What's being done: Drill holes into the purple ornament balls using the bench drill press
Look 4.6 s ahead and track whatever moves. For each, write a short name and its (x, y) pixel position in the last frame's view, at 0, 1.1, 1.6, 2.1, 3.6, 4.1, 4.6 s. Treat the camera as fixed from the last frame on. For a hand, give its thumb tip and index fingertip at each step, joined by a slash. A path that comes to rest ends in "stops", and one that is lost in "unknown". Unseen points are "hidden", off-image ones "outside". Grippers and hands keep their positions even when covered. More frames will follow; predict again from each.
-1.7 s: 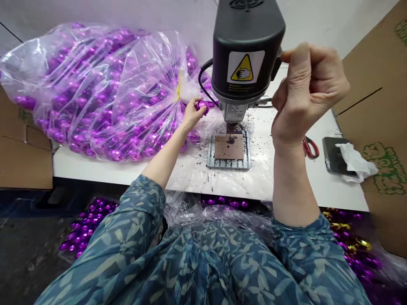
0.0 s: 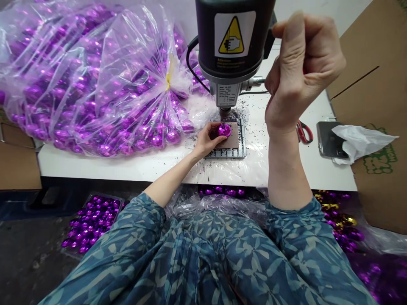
drill press feed lever: (262, 80) (258, 90) (259, 84) (259, 78) (264, 79) (265, 79) (262, 83)
purple ornament ball: (225, 130) (225, 130) (219, 199) hidden hidden hidden hidden
purple ornament ball: hidden hidden hidden hidden (216, 131) (222, 131) (224, 131)
left hand: (228, 137)/(221, 125) (228, 137)/(221, 126) (218, 204)/(223, 195) (197, 131)/(202, 125) (216, 138)/(214, 126) (225, 138)/(221, 124) (228, 139)/(222, 125)
right hand: (311, 19)/(268, 35) (280, 86)/(265, 82) unknown

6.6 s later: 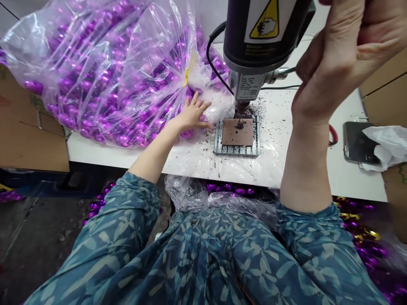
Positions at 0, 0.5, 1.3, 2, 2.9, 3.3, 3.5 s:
purple ornament ball: hidden (201, 111) (210, 118) (226, 122) (240, 127) stops
left hand: (208, 126)/(212, 107) (203, 111)/(202, 115) (206, 109)/(213, 107) (226, 120)/(220, 116) (242, 137)/(236, 123) stops
right hand: outside/(321, 4) outside/(317, 5) outside/(316, 8) outside/(309, 12) outside/(310, 15) (341, 29)/(307, 36) (332, 52)/(304, 55)

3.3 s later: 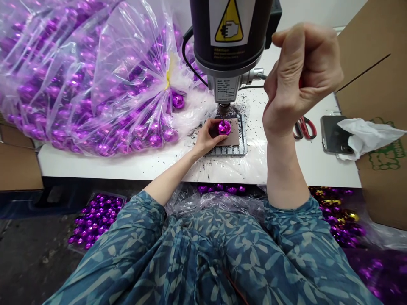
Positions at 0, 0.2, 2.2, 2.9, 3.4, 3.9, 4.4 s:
purple ornament ball: (225, 128) (225, 128) (190, 191) stops
purple ornament ball: (178, 101) (178, 101) (176, 100) (193, 116) (212, 125) (221, 126) (224, 128)
left hand: (229, 136)/(221, 122) (229, 136)/(221, 122) (184, 105)/(184, 101) (190, 113)/(188, 102) (212, 125)/(208, 119) (224, 132)/(217, 119) (228, 137)/(222, 122)
right hand: (300, 30)/(273, 36) (296, 53)/(273, 55) outside outside/(281, 3) outside/(277, 10) outside/(279, 12) (301, 27)/(274, 32)

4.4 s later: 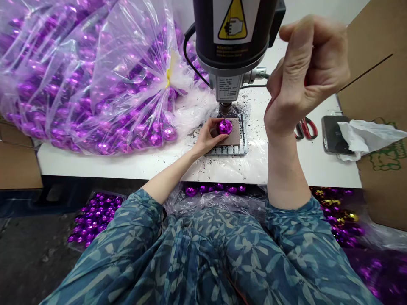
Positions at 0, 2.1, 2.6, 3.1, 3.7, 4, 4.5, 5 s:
drill press feed lever: (264, 75) hidden (267, 60) (267, 59) (267, 65) stops
purple ornament ball: hidden hidden (171, 93) (192, 111) (206, 126) (216, 125) (223, 126) (225, 127)
left hand: (228, 136)/(223, 121) (184, 147)/(193, 146) (179, 106)/(177, 103) (183, 104)/(193, 103) (206, 126)/(204, 119) (217, 128)/(213, 117) (225, 135)/(221, 120) (228, 137)/(221, 121)

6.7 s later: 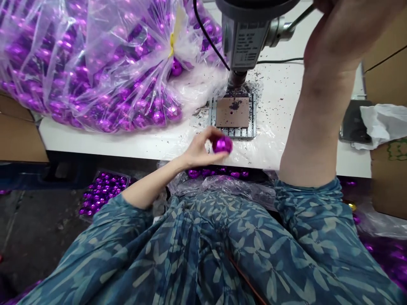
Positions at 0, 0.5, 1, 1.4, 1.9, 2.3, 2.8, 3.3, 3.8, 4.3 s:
drill press feed lever: hidden hidden (307, 4) (311, 1) (308, 4) (305, 12) (305, 14) (305, 15) (304, 16) (308, 19)
purple ornament ball: (176, 68) (176, 68) (181, 66) (184, 65) (204, 91) (216, 99) (222, 100) (232, 101) (235, 105) (235, 105)
left hand: (226, 155)/(224, 140) (202, 160)/(207, 153) (186, 69)/(186, 62) (191, 67)/(187, 59) (197, 77)/(206, 85) (207, 90)/(208, 89) (223, 104)/(215, 93) (233, 110)/(228, 94) (240, 116)/(233, 100) (240, 113)/(231, 100)

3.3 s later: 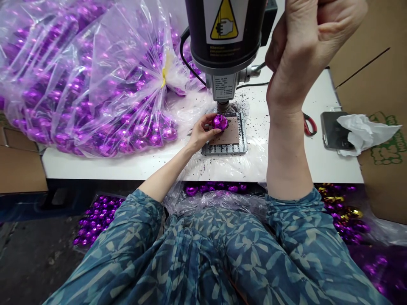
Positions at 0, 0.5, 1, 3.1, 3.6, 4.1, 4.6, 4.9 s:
drill press feed lever: (261, 66) (261, 67) (259, 75) (259, 60) (259, 59) (259, 62) (261, 64) (261, 65)
purple ornament ball: (220, 123) (223, 126) (223, 126) (204, 190) stops
purple ornament ball: hidden hidden hidden hidden (185, 87) (199, 116) (218, 124) (222, 126)
left hand: (223, 130)/(217, 116) (229, 135)/(221, 121) (229, 133)/(220, 121) (179, 103)/(184, 102) (189, 94)/(185, 84) (199, 116)/(198, 111) (217, 128)/(214, 119) (224, 134)/(218, 119)
right hand: outside/(299, 15) outside/(302, 26) (298, 16)/(272, 24) outside outside outside outside outside

